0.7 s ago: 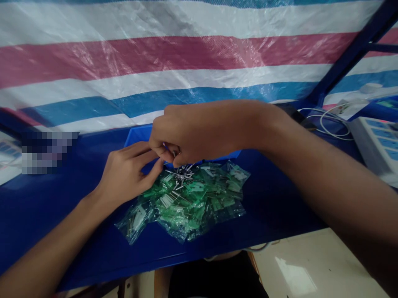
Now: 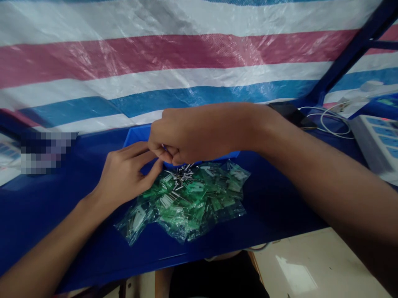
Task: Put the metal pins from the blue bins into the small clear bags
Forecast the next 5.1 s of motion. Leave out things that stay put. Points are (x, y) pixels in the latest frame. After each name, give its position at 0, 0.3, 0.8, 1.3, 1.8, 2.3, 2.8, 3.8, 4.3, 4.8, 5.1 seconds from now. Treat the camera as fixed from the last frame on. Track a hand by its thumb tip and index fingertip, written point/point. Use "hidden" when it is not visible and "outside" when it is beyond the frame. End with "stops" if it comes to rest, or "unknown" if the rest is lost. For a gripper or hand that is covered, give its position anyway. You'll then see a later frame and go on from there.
bunch of metal pins: (168, 151) (165, 151) (170, 150) (173, 150) (176, 141) (177, 150) (174, 163) (172, 161) (169, 155) (173, 149) (180, 150)
right hand: (175, 153)/(180, 161) (174, 151)/(176, 163) (185, 136)/(183, 146) (183, 150)/(176, 161) (185, 143)/(175, 153) (182, 152)/(181, 167) (182, 159)/(182, 170) (174, 154)/(176, 168) (171, 152)/(175, 166) (176, 139)/(188, 147) (188, 138)/(184, 144)

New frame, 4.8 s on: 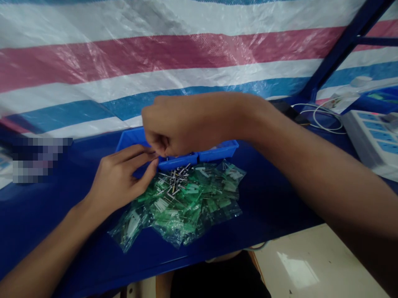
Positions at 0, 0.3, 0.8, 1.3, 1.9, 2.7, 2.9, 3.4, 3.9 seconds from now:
bunch of metal pins: (165, 152) (174, 152) (168, 151) (170, 137) (177, 155) (177, 155) (174, 157) (165, 162) (179, 155)
left hand: (155, 159)/(160, 161) (155, 159)/(161, 160) (155, 159)/(160, 159) (155, 159)/(162, 159) (156, 161)/(161, 159) (164, 168)/(163, 160) (164, 170)/(163, 160) (165, 171)/(163, 160) (166, 167)/(164, 160)
right hand: (168, 141)/(180, 150) (183, 139)/(179, 146) (164, 166)/(165, 157) (176, 138)/(170, 146) (185, 126)/(178, 134) (181, 143)/(169, 150) (181, 148)/(173, 159) (169, 158)/(172, 159) (167, 163)/(170, 166)

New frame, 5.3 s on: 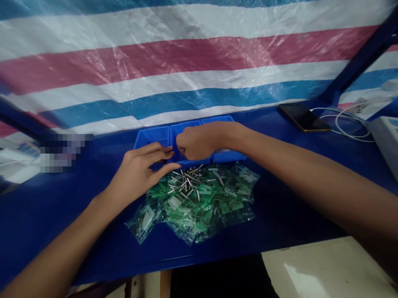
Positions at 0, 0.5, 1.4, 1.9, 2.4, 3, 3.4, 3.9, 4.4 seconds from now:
left hand: (181, 167)/(177, 160) (181, 168)/(177, 160) (180, 168)/(176, 158) (183, 172)/(174, 161) (181, 170)/(178, 159) (181, 171)/(180, 158) (177, 168)/(181, 158) (177, 168)/(180, 157) (223, 257)/(230, 239)

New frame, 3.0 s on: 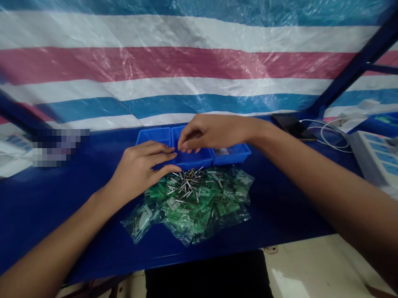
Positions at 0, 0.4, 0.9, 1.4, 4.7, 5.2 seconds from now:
bunch of clear bags with pins: (224, 151) (224, 151) (224, 151) (221, 145) (194, 187) (194, 187)
left hand: (182, 170)/(180, 158) (178, 167)/(182, 158) (178, 168)/(181, 158) (219, 254)/(226, 236) unknown
right hand: (185, 149)/(184, 158) (208, 167)/(198, 165) (219, 142)/(211, 136) (212, 149)/(210, 145) outside/(149, 280) (234, 180)/(213, 171)

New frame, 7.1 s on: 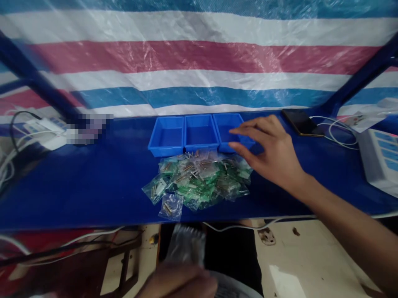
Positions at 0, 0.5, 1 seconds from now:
right hand: (230, 140)/(227, 133) (213, 144)/(226, 152) (249, 168)/(244, 154)

